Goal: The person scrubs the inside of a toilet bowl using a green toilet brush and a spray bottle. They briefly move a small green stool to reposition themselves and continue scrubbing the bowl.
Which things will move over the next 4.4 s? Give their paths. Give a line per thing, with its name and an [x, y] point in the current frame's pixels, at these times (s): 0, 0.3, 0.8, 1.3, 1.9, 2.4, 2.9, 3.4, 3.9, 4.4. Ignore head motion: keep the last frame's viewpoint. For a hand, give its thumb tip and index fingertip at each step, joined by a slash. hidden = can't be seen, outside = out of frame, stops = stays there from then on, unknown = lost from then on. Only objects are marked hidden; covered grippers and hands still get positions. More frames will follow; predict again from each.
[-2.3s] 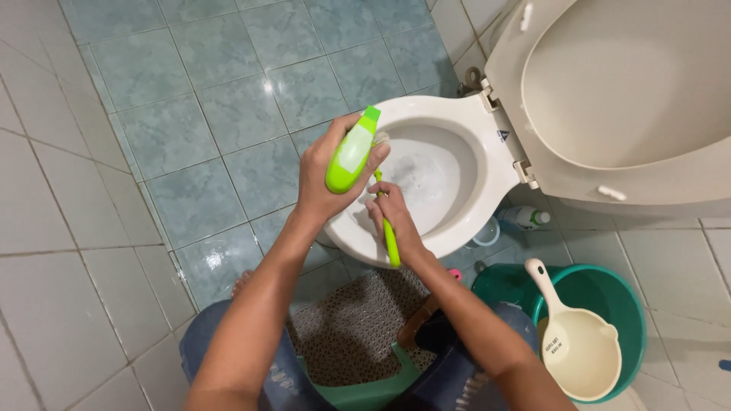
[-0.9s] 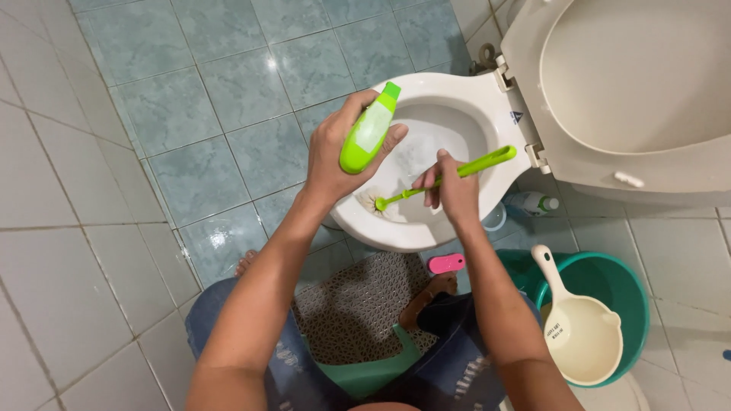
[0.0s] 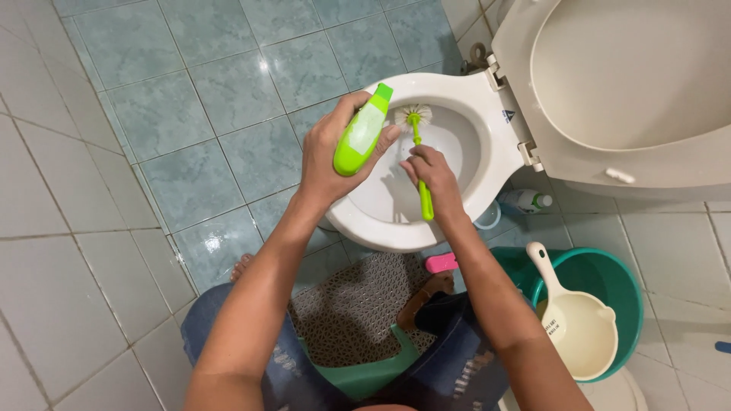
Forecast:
green toilet brush: [420, 162] [446, 159] [432, 162] [441, 158] [417, 176] [417, 196] [430, 177] [426, 171] [446, 158] [440, 170]
right hand: [401, 161]/[406, 162] [431, 147]/[435, 156] [416, 153]/[422, 161] [432, 145]/[436, 142] [418, 160]/[401, 159] [400, 171]/[387, 202] [436, 156]/[429, 179] [447, 152]/[432, 169] [466, 143]/[441, 152] [434, 146]/[431, 168]

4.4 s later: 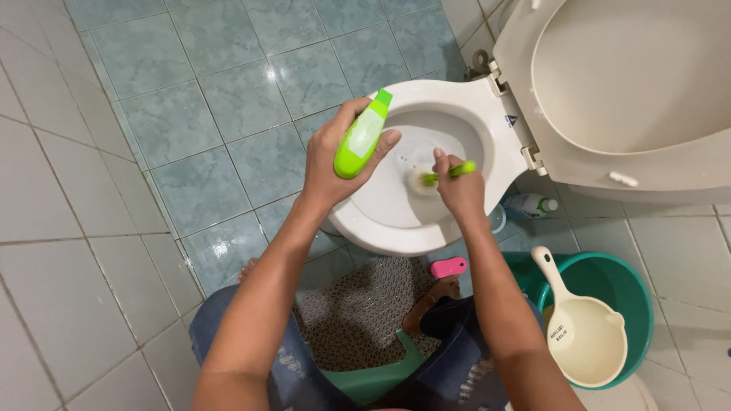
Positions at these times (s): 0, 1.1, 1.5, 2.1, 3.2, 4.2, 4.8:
green toilet brush: [443, 175] [391, 204] [401, 200] [384, 212] [416, 184] [389, 205] [388, 192]
right hand: [437, 152]/[435, 173] [381, 186]/[379, 190] [392, 184]/[391, 187] [371, 200]/[372, 196] [410, 164]/[411, 184] [373, 194]/[377, 198] [405, 157]/[402, 153]

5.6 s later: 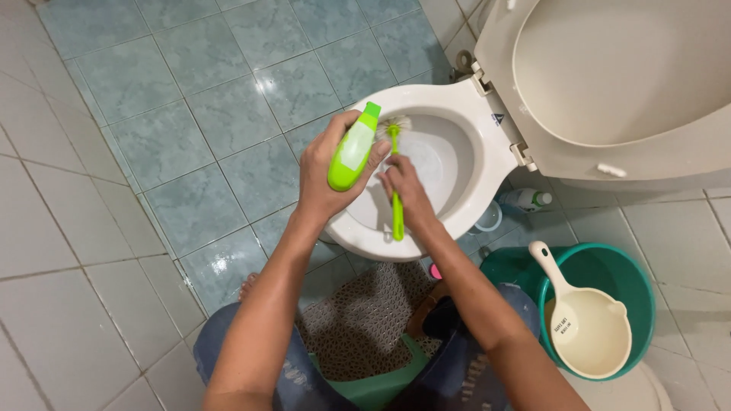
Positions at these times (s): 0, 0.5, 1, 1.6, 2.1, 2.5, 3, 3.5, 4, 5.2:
green cleaner bottle: [354, 148] [358, 150] [357, 149] [355, 149] [356, 151] [353, 150] [355, 149] [356, 151] [361, 151] [330, 139]
green toilet brush: [395, 179] [418, 184] [420, 182] [411, 194] [425, 183] [441, 174] [421, 173] [390, 202] [411, 177] [411, 187]
left hand: [387, 146]/[365, 123] [391, 148]/[368, 124] [390, 148]/[368, 124] [389, 147]/[365, 123] [390, 150]/[366, 126] [388, 148]/[364, 124] [389, 149]/[367, 123] [390, 151]/[367, 126] [395, 151]/[371, 126] [363, 131]/[346, 112]
right hand: [380, 178]/[388, 181] [404, 166]/[399, 194] [414, 156]/[401, 193] [397, 178]/[400, 211] [415, 166]/[422, 185] [428, 159]/[436, 176] [406, 161]/[414, 167] [389, 171]/[395, 170] [396, 168]/[403, 177] [407, 159]/[384, 193]

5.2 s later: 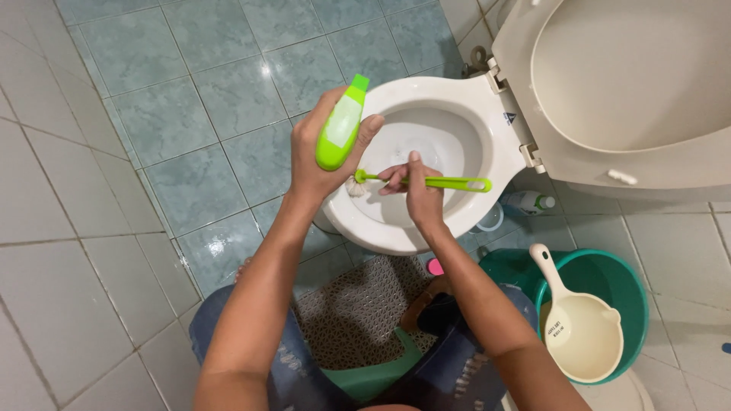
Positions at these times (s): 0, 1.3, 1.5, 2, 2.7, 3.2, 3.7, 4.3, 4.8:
green cleaner bottle: [342, 124] [348, 127] [346, 130] [354, 129] [354, 132] [353, 134] [358, 136] stops
green toilet brush: [418, 180] [408, 175] [384, 207] [405, 192] [430, 172] [425, 176] [424, 178] [396, 192] [390, 192]
left hand: [376, 118]/[360, 97] [385, 125]/[366, 102] [382, 125]/[363, 104] [389, 127]/[367, 103] [391, 131]/[368, 107] [390, 131]/[368, 107] [394, 135]/[372, 110] stops
right hand: [416, 152]/[390, 184] [403, 157]/[390, 169] [371, 188]/[359, 201] [394, 166]/[385, 205] [422, 153]/[421, 178] [435, 154]/[420, 175] [426, 149]/[398, 176] [382, 172]/[379, 191] [377, 176]/[374, 188]

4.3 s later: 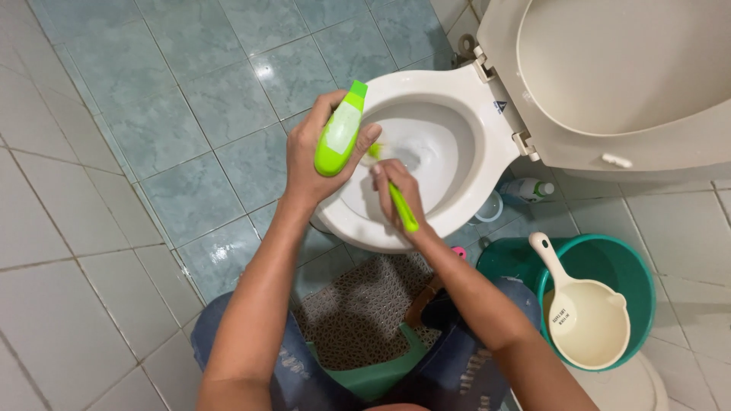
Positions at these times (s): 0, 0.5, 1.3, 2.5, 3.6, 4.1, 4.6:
green toilet brush: [391, 187] [384, 188] [391, 182] [444, 167] [401, 167] [401, 166] [435, 178]
left hand: [375, 127]/[353, 105] [379, 130]/[356, 105] [376, 133]/[357, 109] [381, 135]/[359, 112] [376, 134]/[359, 113] [384, 136]/[365, 113] [386, 138]/[364, 113]
right hand: [374, 169]/[374, 188] [369, 173]/[368, 185] [384, 165]/[378, 161] [426, 156]/[430, 167] [399, 161]/[389, 158] [390, 168]/[400, 176] [421, 165]/[430, 183]

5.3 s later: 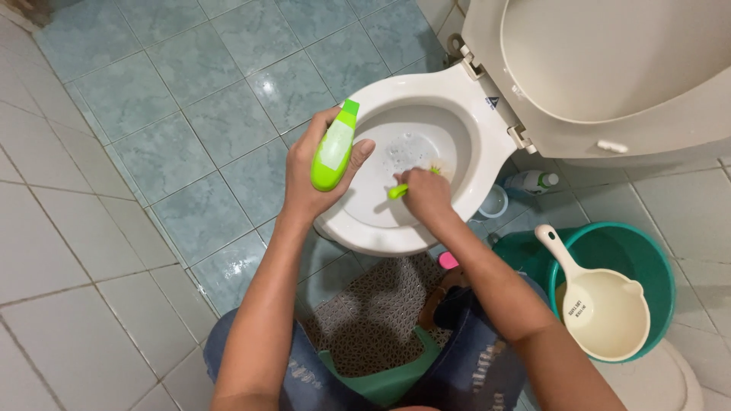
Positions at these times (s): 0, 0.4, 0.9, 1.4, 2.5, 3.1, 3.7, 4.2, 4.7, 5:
green cleaner bottle: [333, 148] [339, 147] [339, 146] [328, 146] [331, 149] [333, 149] [335, 148] [329, 149] [327, 148] [308, 152]
green toilet brush: [416, 182] [399, 187] [410, 169] [383, 202] [423, 172] [434, 161] [416, 175] [434, 166] [422, 168] [415, 172]
left hand: [369, 142]/[348, 123] [372, 143]/[351, 121] [373, 143]/[351, 120] [363, 141]/[344, 121] [367, 143]/[347, 121] [369, 144]/[348, 122] [369, 145]/[348, 121] [365, 143]/[346, 121] [364, 141]/[345, 118] [345, 138]/[325, 117]
right hand: [396, 178]/[404, 192] [382, 176]/[382, 194] [399, 158]/[394, 174] [366, 191]/[365, 204] [404, 164]/[415, 180] [418, 152]/[428, 163] [404, 153]/[419, 182] [431, 135]/[420, 167] [429, 143]/[415, 165] [420, 149]/[406, 171]

